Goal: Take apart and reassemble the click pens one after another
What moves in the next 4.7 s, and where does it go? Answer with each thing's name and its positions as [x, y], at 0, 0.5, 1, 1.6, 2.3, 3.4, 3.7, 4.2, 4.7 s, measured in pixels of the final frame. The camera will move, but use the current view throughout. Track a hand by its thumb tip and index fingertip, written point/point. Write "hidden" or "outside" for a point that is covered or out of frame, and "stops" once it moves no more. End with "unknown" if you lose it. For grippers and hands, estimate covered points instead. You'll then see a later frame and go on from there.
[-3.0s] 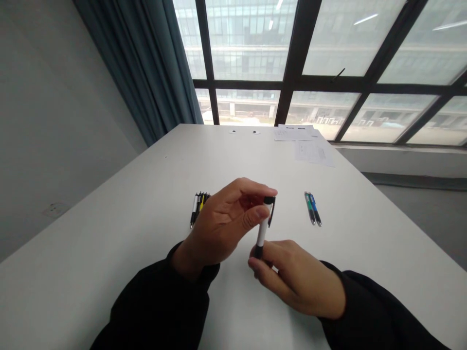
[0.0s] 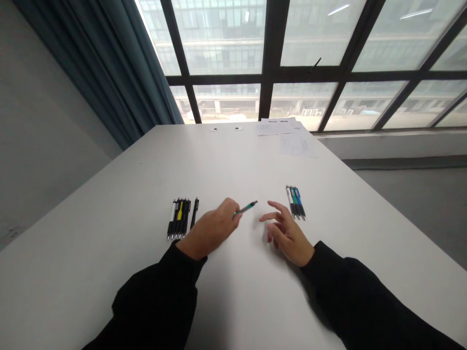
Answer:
green click pen with black grip: [244, 209] [261, 206] [263, 207] [236, 216] [241, 225] [251, 225] stops
silver pen nose cone: hidden [220, 209] [217, 207] [209, 184] [263, 225] stops
left hand: [237, 215]/[238, 216] [228, 215]/[228, 206] [219, 206]/[221, 209] [225, 204]/[225, 202] [254, 230]/[249, 228] [254, 230]/[252, 225] [254, 230]/[252, 228] [253, 229]/[251, 229] [256, 232]/[250, 232]
right hand: [268, 224]/[268, 207] [298, 205]/[301, 200] [314, 210]/[310, 205] [257, 238]/[257, 255] [263, 218]/[265, 234] [264, 224]/[262, 228] [261, 227]/[261, 222] [261, 225]/[261, 230] [261, 228]/[259, 227]

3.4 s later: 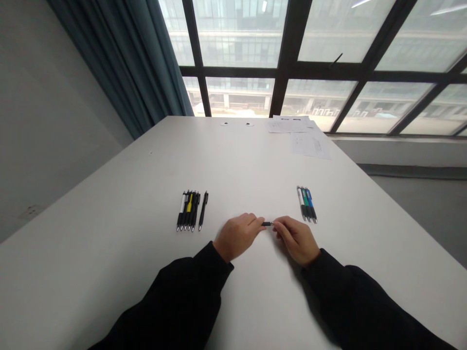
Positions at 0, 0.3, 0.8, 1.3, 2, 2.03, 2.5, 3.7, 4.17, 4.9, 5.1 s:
green click pen with black grip: [263, 224] [265, 225] [265, 225] [264, 227] [264, 230] [264, 230] [240, 228] stops
silver pen nose cone: [273, 224] [273, 225] [272, 225] [274, 226] [272, 230] [272, 230] [275, 228] [271, 235] hidden hidden hidden
left hand: [265, 229]/[262, 224] [265, 229]/[262, 227] [264, 228]/[261, 228] [267, 232]/[260, 230] [268, 235]/[259, 233] [268, 234]/[259, 233] [259, 230]/[261, 233] [256, 224]/[256, 228] stops
right hand: [276, 224]/[273, 228] [273, 226]/[272, 222] [272, 225]/[272, 230] [273, 228]/[270, 226] [272, 231]/[270, 232] [272, 230]/[270, 233] [272, 232]/[272, 229] [274, 236]/[273, 235] [279, 227]/[268, 226] [272, 228]/[272, 228] [275, 226]/[270, 224]

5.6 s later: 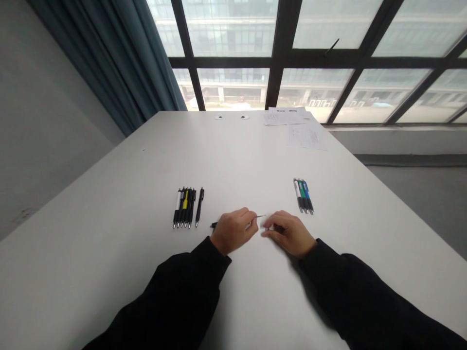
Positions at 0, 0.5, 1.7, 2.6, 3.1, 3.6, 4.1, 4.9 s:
green click pen with black grip: [233, 222] [235, 224] [234, 224] [241, 231] [251, 258] [250, 250] [254, 248] [253, 248]
thin ink refill: [260, 216] [261, 222] [261, 221] [275, 232] [289, 251] [281, 248] stops
small metal pen spring: [263, 216] [265, 223] [275, 234] stops
left hand: [253, 219]/[254, 222] [257, 225]/[255, 228] [255, 223]/[255, 227] [271, 235]/[267, 230] [258, 220]/[259, 222] [257, 223]/[255, 224] [242, 201]/[234, 216] [259, 229]/[244, 235]
right hand: [262, 233]/[265, 229] [266, 226]/[263, 221] [275, 242]/[275, 229] [283, 230]/[280, 230] [291, 230]/[303, 234] [278, 225]/[289, 231] [285, 212]/[303, 225] [278, 228]/[299, 235]

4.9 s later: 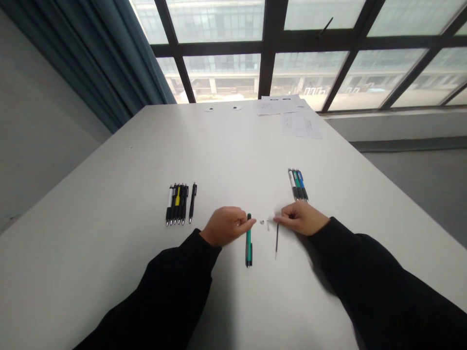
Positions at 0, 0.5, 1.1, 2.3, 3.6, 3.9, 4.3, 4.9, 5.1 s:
green click pen with black grip: [249, 240] [238, 231] [238, 228] [237, 221] [238, 220] [237, 216] [239, 216] [234, 222] [235, 227]
thin ink refill: [277, 238] [283, 232] [276, 186] [262, 193] [252, 204] [246, 197] [248, 196] [241, 199] [246, 202]
small metal pen spring: [268, 226] [268, 226] [268, 226] [268, 226] [268, 226] [265, 222] [262, 215] [254, 202] [253, 196]
left hand: [254, 221]/[239, 228] [249, 220]/[241, 223] [235, 224]/[245, 232] [239, 213]/[252, 217] [241, 217]/[242, 217] [238, 210]/[244, 211] [239, 211]/[247, 211] [234, 213]/[242, 220] [234, 215]/[244, 223]
right hand: [273, 219]/[294, 224] [292, 236]/[294, 240] [277, 178]/[281, 182] [265, 191]/[266, 195] [254, 211]/[253, 207] [267, 226]/[273, 223] [274, 224]/[275, 226] [258, 209]/[252, 196] [257, 199]/[255, 193]

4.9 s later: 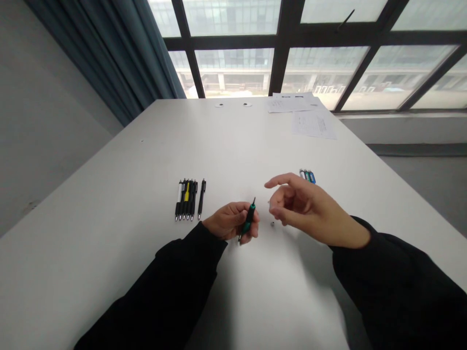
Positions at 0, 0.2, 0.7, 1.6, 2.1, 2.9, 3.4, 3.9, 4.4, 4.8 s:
green click pen with black grip: [247, 223] [248, 228] [250, 231] [250, 232] [248, 228] [249, 230] stops
thin ink refill: [255, 199] [261, 203] [266, 207] [266, 204] [266, 202] [273, 209] hidden hidden hidden hidden
silver pen nose cone: [273, 224] [273, 224] [273, 224] [273, 224] [274, 217] [277, 206] [275, 208] [270, 220] stops
left hand: [247, 213]/[254, 221] [248, 216]/[257, 224] [251, 220]/[260, 228] [252, 220]/[260, 227] [251, 216]/[260, 223] [255, 218]/[262, 226] [256, 219]/[262, 226] [260, 223]/[265, 228] stops
right hand: [275, 211]/[269, 197] [276, 201]/[274, 194] [274, 201]/[273, 196] [269, 214]/[265, 208] [275, 227]/[273, 231] [275, 211]/[273, 204] [275, 215]/[271, 210] [266, 217]/[272, 219] stops

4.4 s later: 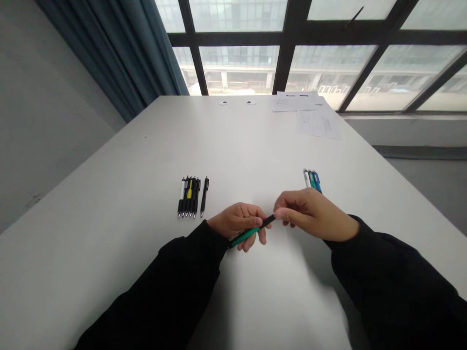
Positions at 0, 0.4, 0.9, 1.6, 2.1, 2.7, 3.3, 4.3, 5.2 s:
green click pen with black grip: [252, 231] [251, 231] [251, 230] [265, 205] [257, 205] [259, 214] [259, 214] [260, 210] [304, 184]
silver pen nose cone: [276, 216] [274, 217] hidden hidden hidden [258, 245] [258, 247] hidden hidden
left hand: [264, 222]/[268, 228] [264, 220]/[268, 227] [263, 225]/[261, 219] [256, 204]/[267, 204] [260, 203]/[261, 178] [265, 213]/[260, 182] [266, 216]/[261, 182] [268, 213]/[257, 180] [266, 202]/[264, 199]
right hand: [272, 216]/[280, 220] [269, 216]/[279, 221] [267, 218]/[292, 230] [289, 202]/[290, 236] [268, 223]/[263, 251] [262, 233]/[252, 241] [262, 234]/[257, 235] [258, 238]/[267, 231] [301, 198]/[303, 201]

